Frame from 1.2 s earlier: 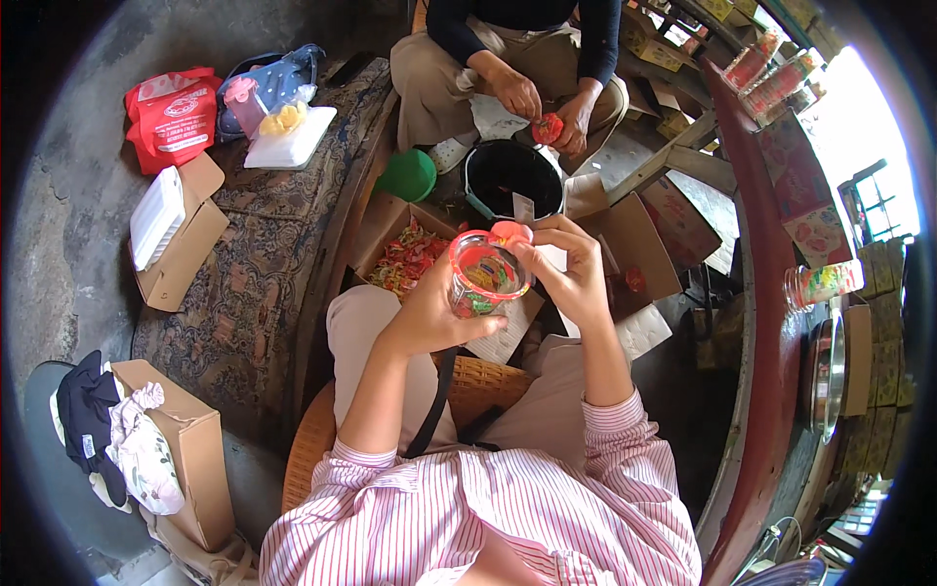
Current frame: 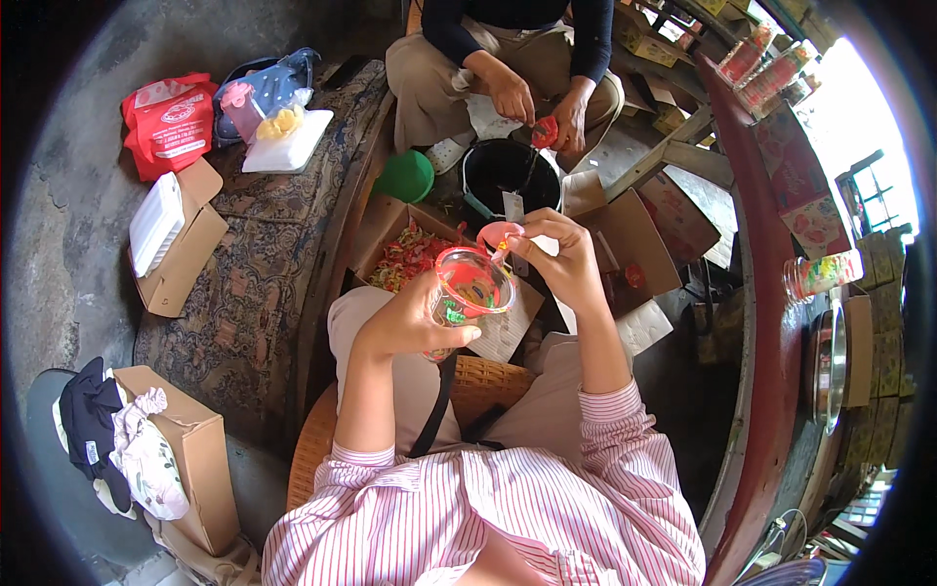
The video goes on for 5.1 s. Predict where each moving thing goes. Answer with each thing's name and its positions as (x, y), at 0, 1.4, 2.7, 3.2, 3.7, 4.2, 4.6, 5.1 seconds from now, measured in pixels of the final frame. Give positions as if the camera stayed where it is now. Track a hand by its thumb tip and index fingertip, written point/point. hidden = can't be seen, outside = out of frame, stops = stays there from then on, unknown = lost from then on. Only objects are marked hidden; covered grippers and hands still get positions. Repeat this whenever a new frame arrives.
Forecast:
clear printed plastic cup with red rim: (467, 294) (473, 290) (490, 311) (478, 295) (477, 299) (472, 306) stops
small metal knife: (514, 211) (518, 270) (513, 266) (535, 233) (524, 222) (517, 242) (511, 257) (503, 208)
red plastic seal film: (499, 234) (503, 242) hidden (502, 244) (517, 255) (516, 273) (516, 275) (504, 250)
left hand: (473, 335)/(484, 280) (490, 335)/(487, 272) (495, 365)/(522, 312) (487, 338)/(512, 280) (481, 340)/(513, 290) (471, 347)/(510, 293) (473, 355)/(512, 316) (470, 359)/(506, 314)
right hand: (509, 242)/(514, 237) (541, 291)/(535, 269) (535, 288)/(529, 263) (549, 243)/(559, 237) (548, 263)/(529, 246) (535, 288)/(526, 278) (536, 279)/(530, 273) (519, 237)/(516, 230)

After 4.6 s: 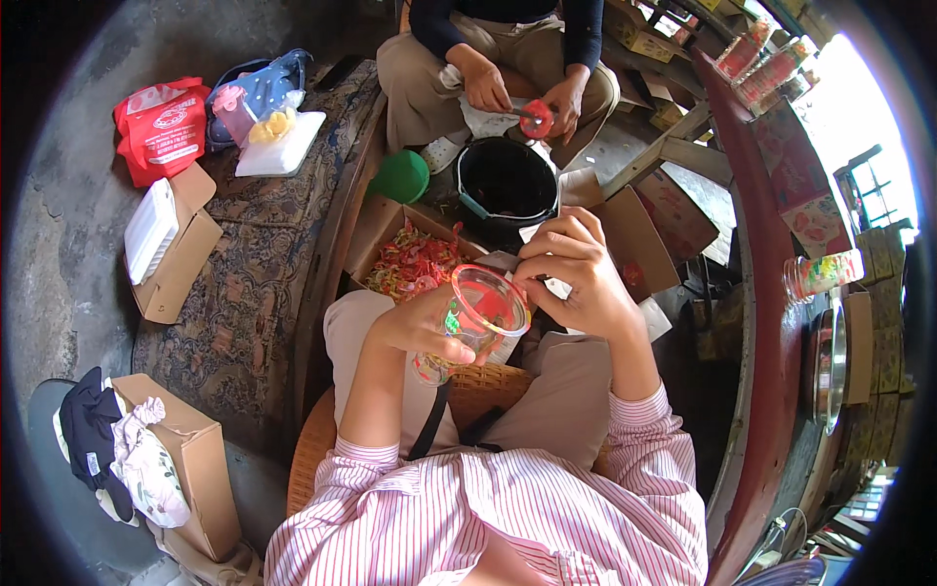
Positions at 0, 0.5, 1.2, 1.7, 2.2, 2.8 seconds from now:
clear printed plastic cup with red rim: (471, 316) (470, 318) (396, 269) (443, 275) (514, 224) (523, 188)
small metal knife: (505, 262) (497, 212) (476, 234) hidden hidden hidden
red plastic seal film: (511, 280) (498, 254) hidden hidden hidden hidden
left hand: (468, 363)/(507, 322) (465, 366)/(501, 320) (426, 303)/(405, 247) (474, 308)/(447, 239) (511, 273)/(461, 200) (481, 269)/(440, 240)
right hand: (531, 284)/(525, 279) (514, 241)/(511, 234) (469, 254)/(469, 235) (462, 308)/(479, 256) (505, 274)/(526, 256) (517, 197)/(549, 209)

